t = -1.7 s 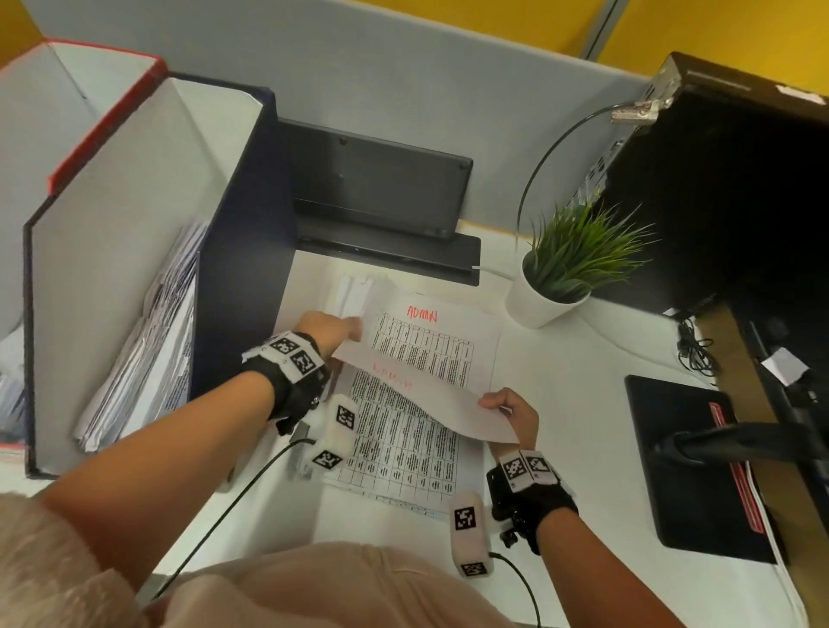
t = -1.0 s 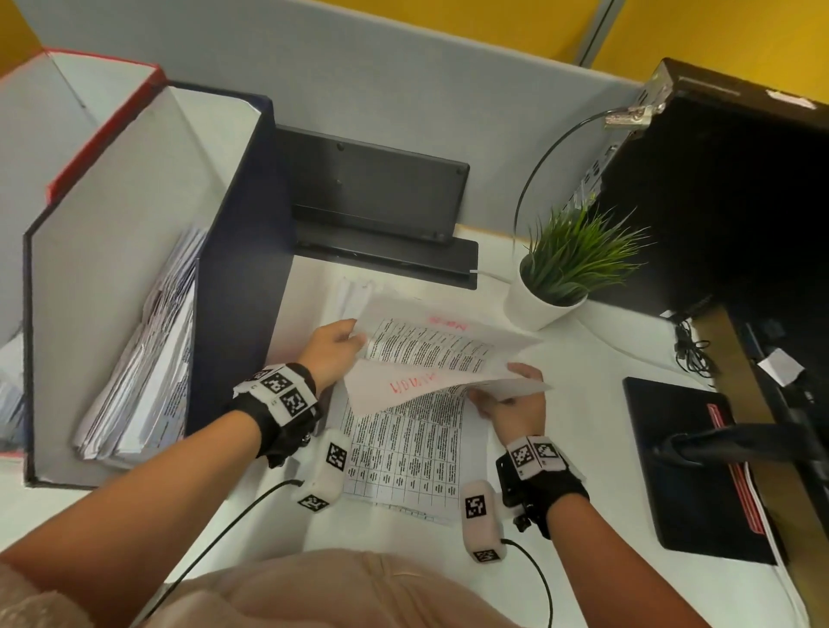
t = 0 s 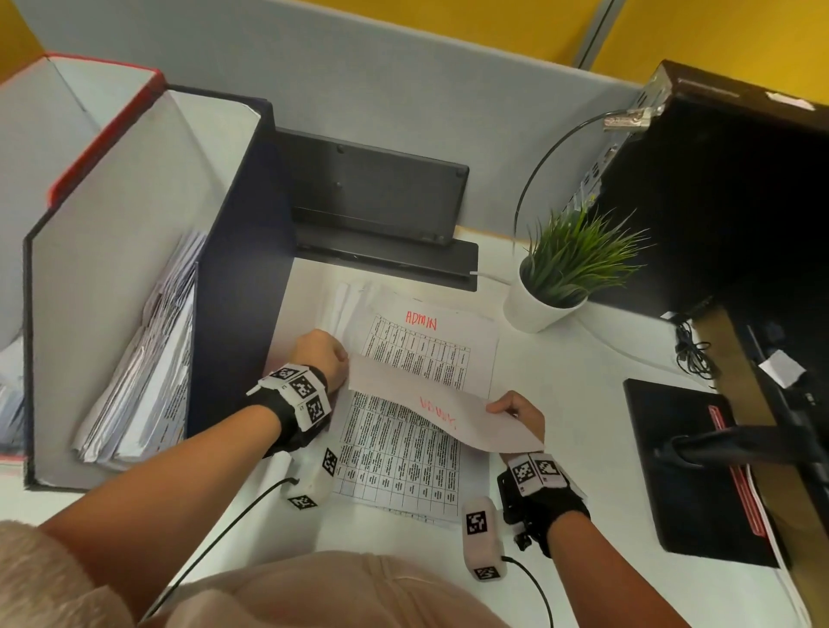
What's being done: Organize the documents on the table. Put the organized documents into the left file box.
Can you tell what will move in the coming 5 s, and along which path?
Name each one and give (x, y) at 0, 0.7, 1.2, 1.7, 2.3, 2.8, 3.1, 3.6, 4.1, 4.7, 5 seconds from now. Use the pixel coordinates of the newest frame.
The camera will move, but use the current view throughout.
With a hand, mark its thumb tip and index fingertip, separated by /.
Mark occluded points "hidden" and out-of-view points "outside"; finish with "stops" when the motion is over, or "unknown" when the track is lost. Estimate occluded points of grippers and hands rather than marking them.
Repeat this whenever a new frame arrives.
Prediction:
ADMIN papers with a dense printed table: (414, 421) (413, 420) (418, 424) (418, 422) (417, 425) (420, 364) (437, 337) (434, 312) (408, 268) (123, 189) (166, 297)
left hand: (338, 360)/(346, 365) (341, 360)/(355, 363) (373, 360)/(353, 363) (355, 362)/(356, 356) (346, 366)/(359, 363) (347, 294)/(389, 327) (393, 345)/(389, 314) (381, 324)/(374, 298) (355, 304)/(354, 293) (69, 230)/(41, 201) (151, 319)/(132, 293)
right hand: (493, 414)/(505, 418) (470, 392)/(492, 380) (491, 408)/(508, 420) (491, 406)/(493, 404) (489, 400)/(485, 390) (482, 362)/(499, 353) (502, 332)/(515, 328) (484, 326)/(510, 305) (455, 318)/(481, 291) (460, 383)/(481, 359) (454, 416)/(489, 383)

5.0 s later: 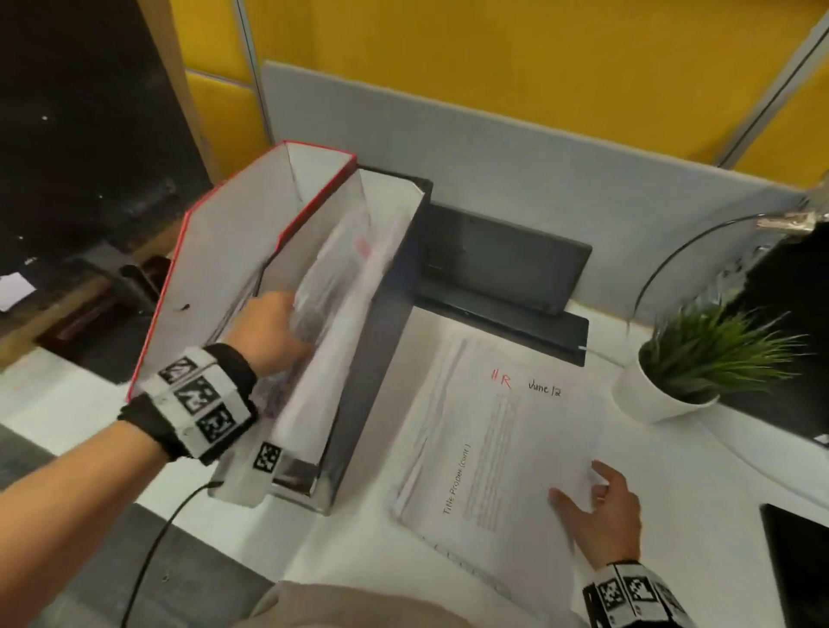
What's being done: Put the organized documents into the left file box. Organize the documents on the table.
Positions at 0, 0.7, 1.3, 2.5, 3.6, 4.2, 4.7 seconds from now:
ADMIN papers with a dense printed table: (330, 324) (335, 360) (321, 378) stops
HR papers marked June 12: (499, 466) (499, 466) (499, 466) (502, 489) (511, 483) (509, 492) (511, 497)
left hand: (318, 339)/(308, 317) (342, 294)/(345, 281) (469, 383)/(462, 372) (453, 379)/(462, 390) (456, 399)/(467, 403) (468, 408)/(451, 410) (453, 394)/(456, 400)
right hand: (551, 493)/(592, 466) (548, 508)/(577, 472) (546, 507)/(575, 469) (568, 495)/(575, 492) (565, 479)/(599, 478) (578, 502)/(591, 499) (581, 498)/(588, 488)

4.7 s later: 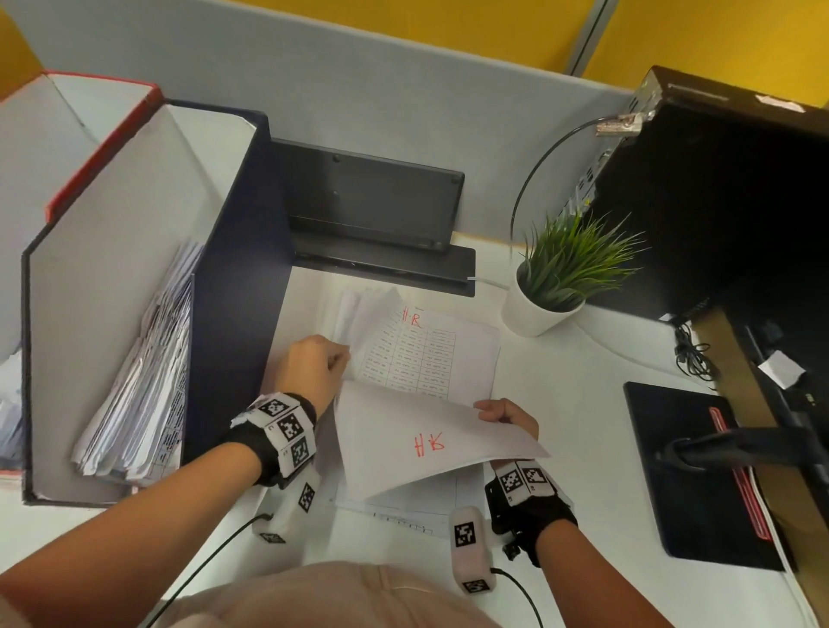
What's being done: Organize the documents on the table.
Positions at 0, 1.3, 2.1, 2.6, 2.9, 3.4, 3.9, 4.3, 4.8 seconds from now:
HR papers marked June 12: (417, 438) (416, 428) (416, 429) (418, 430) (417, 436) (419, 436) (418, 426) (432, 388) (461, 282)
left hand: (342, 353)/(348, 359) (327, 350)/(348, 352) (348, 348)/(362, 348) (339, 356)/(353, 358) (363, 367)/(343, 371) (350, 357)/(337, 382) (340, 367)/(345, 368) (346, 316)/(374, 332) (379, 305)/(372, 274)
right hand: (480, 420)/(483, 411) (479, 417)/(482, 419) (475, 412)/(497, 421) (485, 418)/(493, 421) (487, 427)/(504, 431) (491, 422)/(496, 416) (492, 416)/(497, 402) (480, 374)/(491, 368) (512, 311)/(531, 293)

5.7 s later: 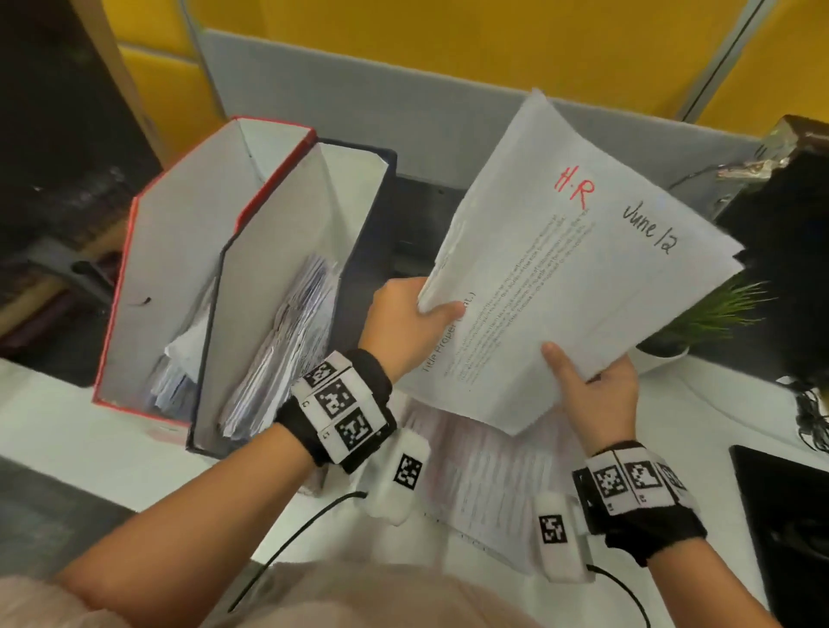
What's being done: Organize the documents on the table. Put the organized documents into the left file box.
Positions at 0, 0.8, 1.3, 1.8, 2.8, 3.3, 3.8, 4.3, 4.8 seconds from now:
HR papers marked June 12: (551, 272) (148, 224) (193, 306) (265, 227) stops
ADMIN papers with a light printed table: (492, 479) (492, 479) (492, 479) (492, 479) (492, 479) (521, 437) (518, 451) (518, 448) (522, 446)
left hand: (459, 304)/(445, 314) (125, 259)/(89, 245) (188, 304)/(196, 287) (220, 186)/(220, 168) (438, 387)/(427, 397) (438, 380)/(448, 382) (446, 382)/(431, 388) (444, 367)/(445, 369) (431, 387)/(454, 389)
right hand: (550, 346)/(576, 330) (521, 449)/(542, 424) (521, 468)/(544, 433) (525, 467)/(543, 436) (514, 468)/(529, 419) (528, 439)/(586, 409) (567, 464)/(572, 460) (555, 456)/(571, 460) (559, 447)/(562, 442)

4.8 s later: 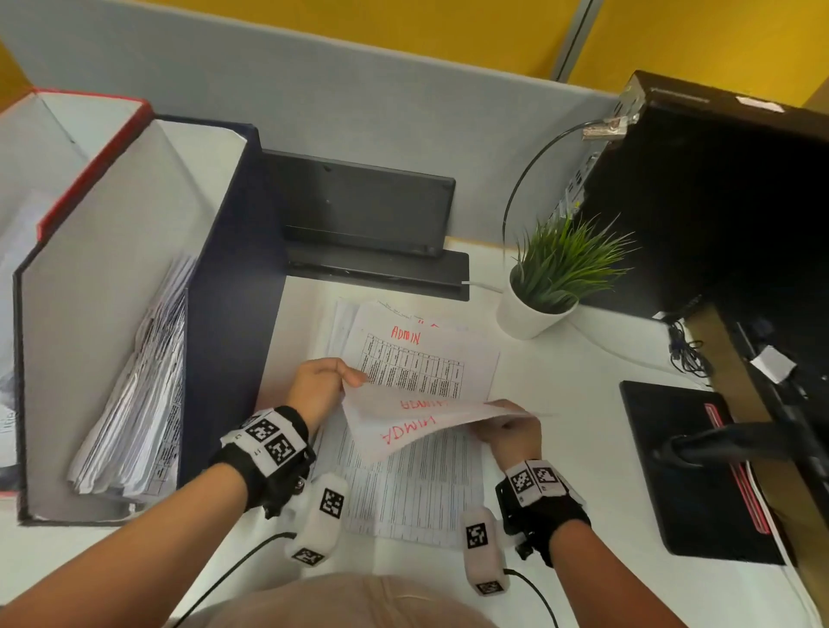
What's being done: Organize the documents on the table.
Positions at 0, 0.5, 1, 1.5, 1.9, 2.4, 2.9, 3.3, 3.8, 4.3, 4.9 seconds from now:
ADMIN papers with a light printed table: (414, 440) (416, 447) (416, 447) (417, 442) (420, 448) (420, 448) (416, 442) (429, 394) (424, 337) (416, 305) (227, 187)
left hand: (337, 384)/(359, 383) (354, 377)/(335, 380) (344, 356)/(349, 374) (342, 355)/(356, 367) (362, 375)/(344, 380) (345, 364)/(350, 373) (341, 378)/(355, 378) (387, 360)/(387, 348) (372, 337)/(363, 311) (369, 345)/(359, 330) (144, 230)/(124, 204)
right hand: (473, 417)/(475, 412) (484, 434)/(493, 437) (484, 427)/(486, 421) (469, 415)/(477, 410) (486, 429)/(502, 434) (488, 423)/(498, 426) (466, 419)/(482, 398) (487, 367)/(496, 357) (467, 337)/(488, 314) (444, 354)/(465, 331) (450, 398)/(472, 374)

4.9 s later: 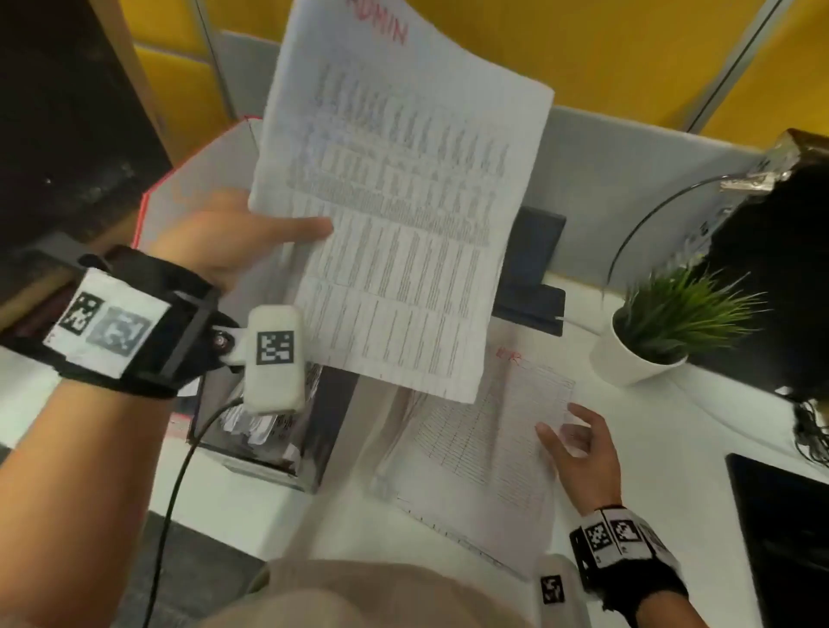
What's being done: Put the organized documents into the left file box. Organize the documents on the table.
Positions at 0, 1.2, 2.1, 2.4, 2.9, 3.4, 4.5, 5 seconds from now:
ADMIN papers with a light printed table: (395, 201) (307, 333) (277, 363) stops
HR papers with a blank grid form: (479, 460) (479, 460) (479, 460) (511, 443) (527, 449) (517, 456) (533, 443) (524, 450)
left hand: (336, 227)/(316, 205) (307, 284)/(305, 252) (449, 391)/(428, 397) (434, 390)/(425, 400) (427, 383)/(441, 385) (439, 391)/(412, 390) (440, 374)/(454, 373) (444, 385)/(421, 386)
right hand: (539, 425)/(564, 407) (522, 474)/(569, 437) (517, 477)/(561, 432) (523, 478)/(553, 418) (528, 446)/(548, 447) (547, 468)/(548, 459) (537, 443)/(554, 441) (561, 465)/(582, 471)

